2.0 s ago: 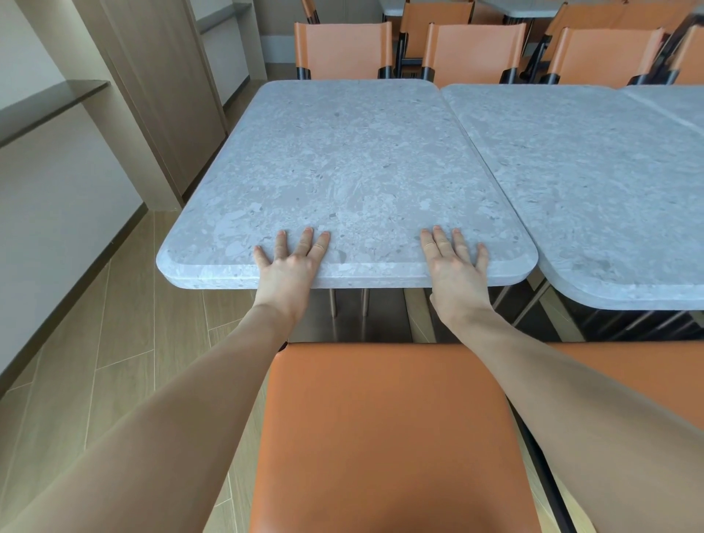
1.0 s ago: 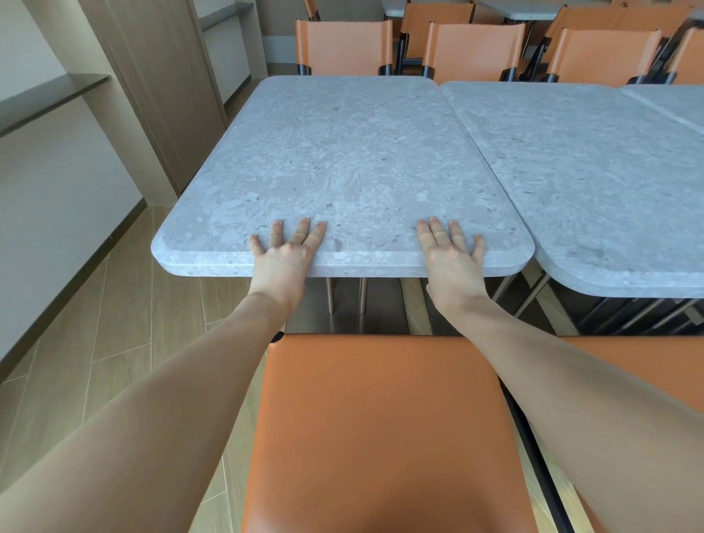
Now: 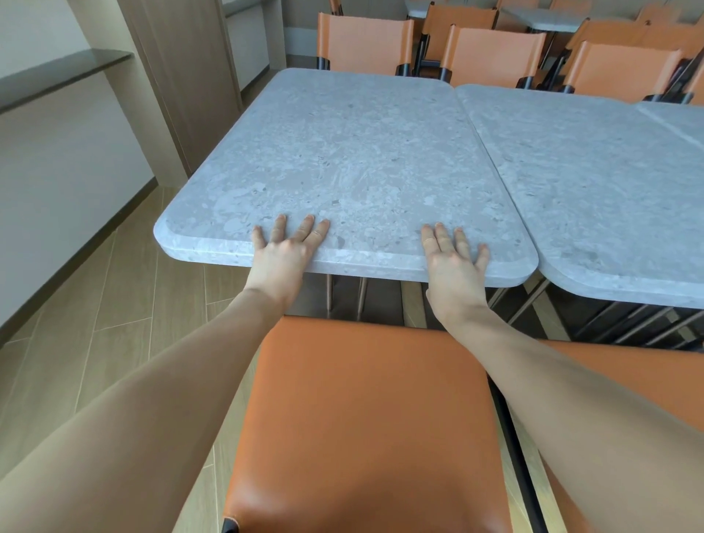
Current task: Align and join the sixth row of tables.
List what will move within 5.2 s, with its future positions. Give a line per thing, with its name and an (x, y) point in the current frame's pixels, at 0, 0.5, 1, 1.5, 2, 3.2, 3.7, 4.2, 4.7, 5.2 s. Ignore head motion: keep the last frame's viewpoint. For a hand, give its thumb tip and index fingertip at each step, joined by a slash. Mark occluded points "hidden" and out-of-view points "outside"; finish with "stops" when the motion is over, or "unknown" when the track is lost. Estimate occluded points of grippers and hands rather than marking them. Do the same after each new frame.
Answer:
grey marble-top table: (355, 155) (356, 155) (349, 156) (349, 156) (349, 156) (349, 156) (349, 156) (349, 156) (370, 157) (361, 165)
left hand: (277, 260)/(321, 213) (283, 265)/(318, 214) (349, 228)/(327, 224) (393, 221)/(401, 202) (392, 226)/(402, 202) (388, 234)/(396, 225) (388, 239)/(396, 227) (392, 242)/(399, 231) (371, 237)/(385, 229) (382, 231)/(391, 228)
right hand: (453, 284)/(433, 222) (447, 278)/(431, 222) (431, 218)/(433, 230) (449, 230)/(439, 228) (460, 233)/(452, 233) (519, 236)/(574, 289) (524, 234)/(572, 272) (524, 238)/(569, 275) (515, 240)/(524, 264) (519, 243)/(506, 287)

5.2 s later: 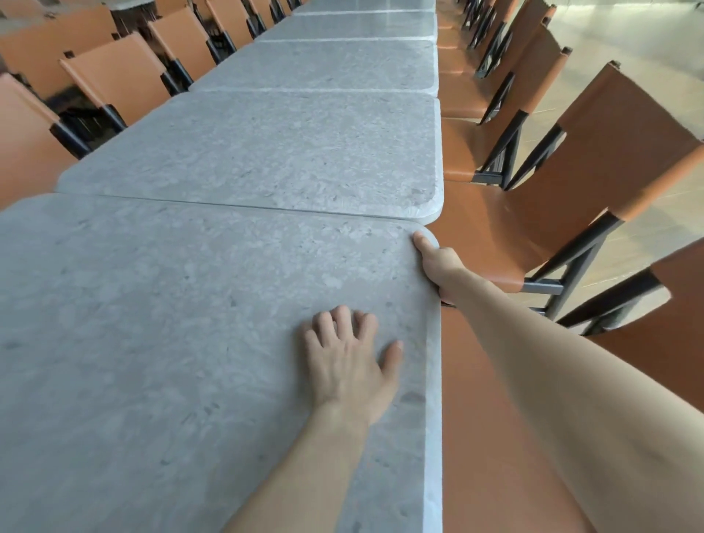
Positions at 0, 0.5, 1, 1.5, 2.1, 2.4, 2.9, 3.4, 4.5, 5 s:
grey marble-top table: (181, 357) (181, 363) (190, 366) (222, 346) (232, 335) (226, 333) (205, 346) stops
left hand: (393, 342)/(359, 335) (383, 366)/(375, 327) (359, 388)/(367, 331) (369, 371)/(369, 318) (379, 350)/(376, 301) (378, 353)/(375, 302) (365, 337)/(368, 321) (127, 517)/(161, 452) (140, 293)/(147, 262) (165, 284)/(163, 253)
right hand: (416, 228)/(422, 255) (422, 240)/(430, 268) (441, 293)/(453, 300) (422, 282)/(446, 299) (425, 266)/(450, 281) (423, 266)/(450, 282) (418, 264)/(446, 262) (311, 407)/(355, 368) (262, 421)/(339, 372) (248, 429)/(341, 373)

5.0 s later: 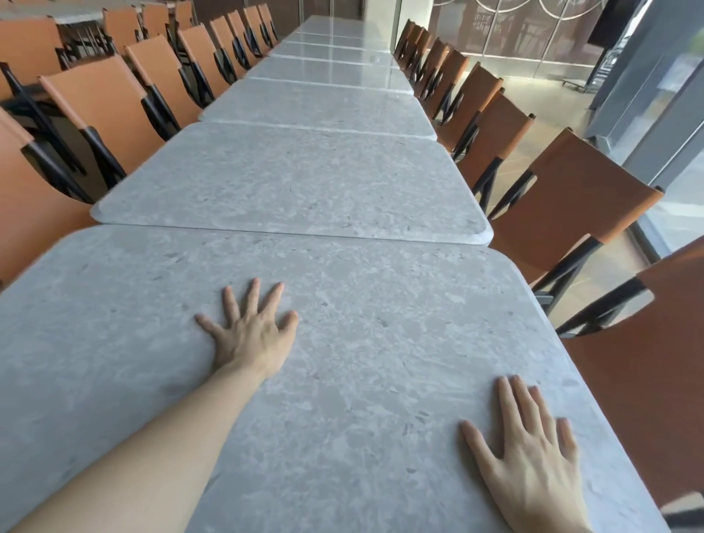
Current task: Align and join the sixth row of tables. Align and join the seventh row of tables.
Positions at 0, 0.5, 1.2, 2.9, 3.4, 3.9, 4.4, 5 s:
left hand: (291, 309)/(277, 280) (291, 308)/(277, 279) (279, 311)/(271, 306) unknown
right hand: (471, 422)/(506, 370) (467, 426)/(502, 379) (325, 242)/(353, 219) unknown

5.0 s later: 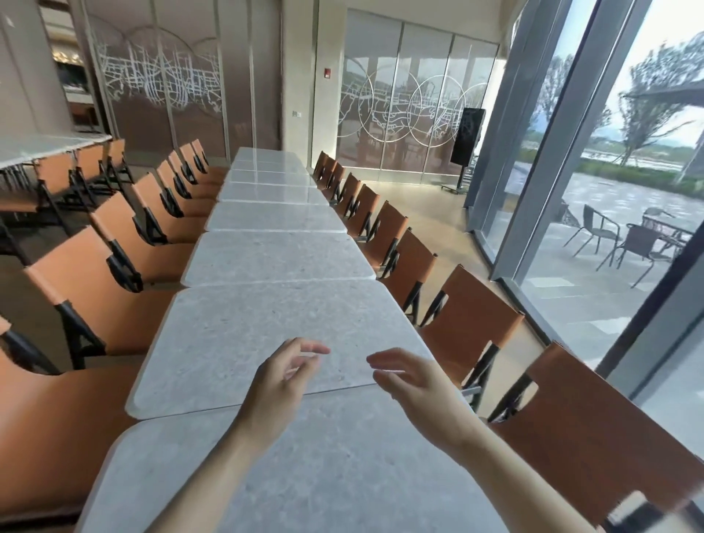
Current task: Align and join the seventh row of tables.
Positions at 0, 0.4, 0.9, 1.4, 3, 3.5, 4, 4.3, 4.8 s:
left hand: (319, 357)/(333, 353) (328, 419)/(350, 401) unknown
right hand: (377, 372)/(366, 361) (404, 441)/(386, 419) outside unknown

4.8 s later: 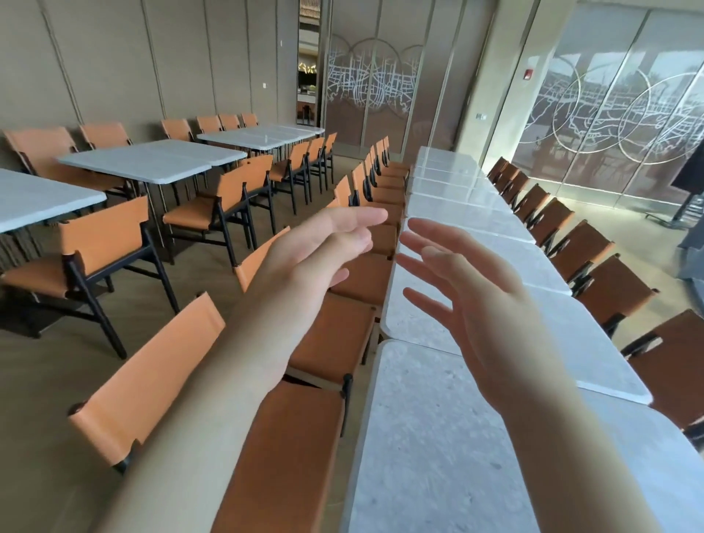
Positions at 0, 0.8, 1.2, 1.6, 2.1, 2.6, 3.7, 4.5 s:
left hand: (359, 234)/(397, 219) (35, 168)/(67, 158) (179, 148)/(194, 142) (243, 174)/(258, 172) (151, 155)/(153, 153) outside outside (22, 101)/(35, 103)
right hand: (421, 251)/(406, 223) (138, 178)/(125, 156) (252, 166)/(245, 150) (305, 204)/(301, 195) (202, 193)/(225, 186) (44, 145)/(59, 135) outside (68, 111)/(60, 108)

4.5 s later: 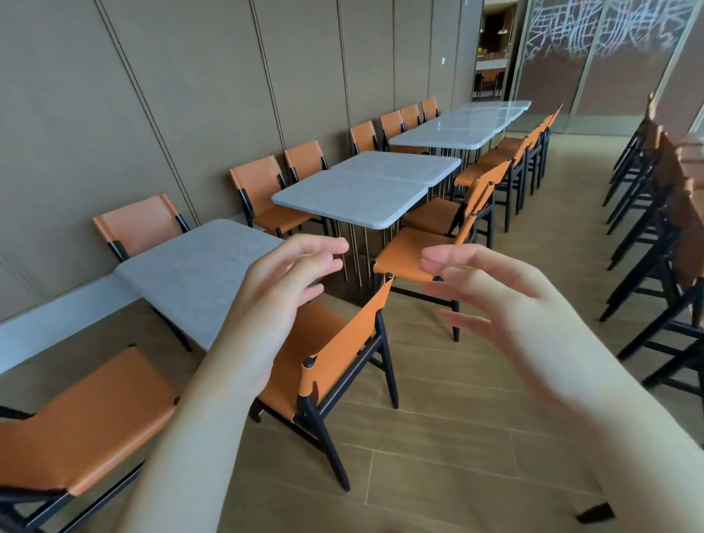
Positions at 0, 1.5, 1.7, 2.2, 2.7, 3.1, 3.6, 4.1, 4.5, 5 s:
grey marble-top table: (209, 275) (209, 275) (209, 275) (209, 275) (209, 275) (209, 275) (209, 275) (228, 281) (231, 280) (241, 278)
left hand: (324, 256)/(352, 250) (397, 157)/(405, 155) (388, 162)/(394, 160) (342, 178)/(345, 176) (313, 193)/(315, 191) (314, 221)/(314, 220) (304, 259)/(312, 278) (300, 261)/(312, 278) (303, 255)/(312, 275) (314, 252)/(324, 267)
right hand: (445, 269)/(421, 258) (441, 144)/(431, 141) (431, 144)/(422, 143) (385, 153)/(379, 154) (338, 177)/(333, 178) (324, 223)/(322, 227) (320, 248)/(323, 259) (315, 254)/(315, 268) (316, 252)/(316, 266) (325, 248)/(327, 259)

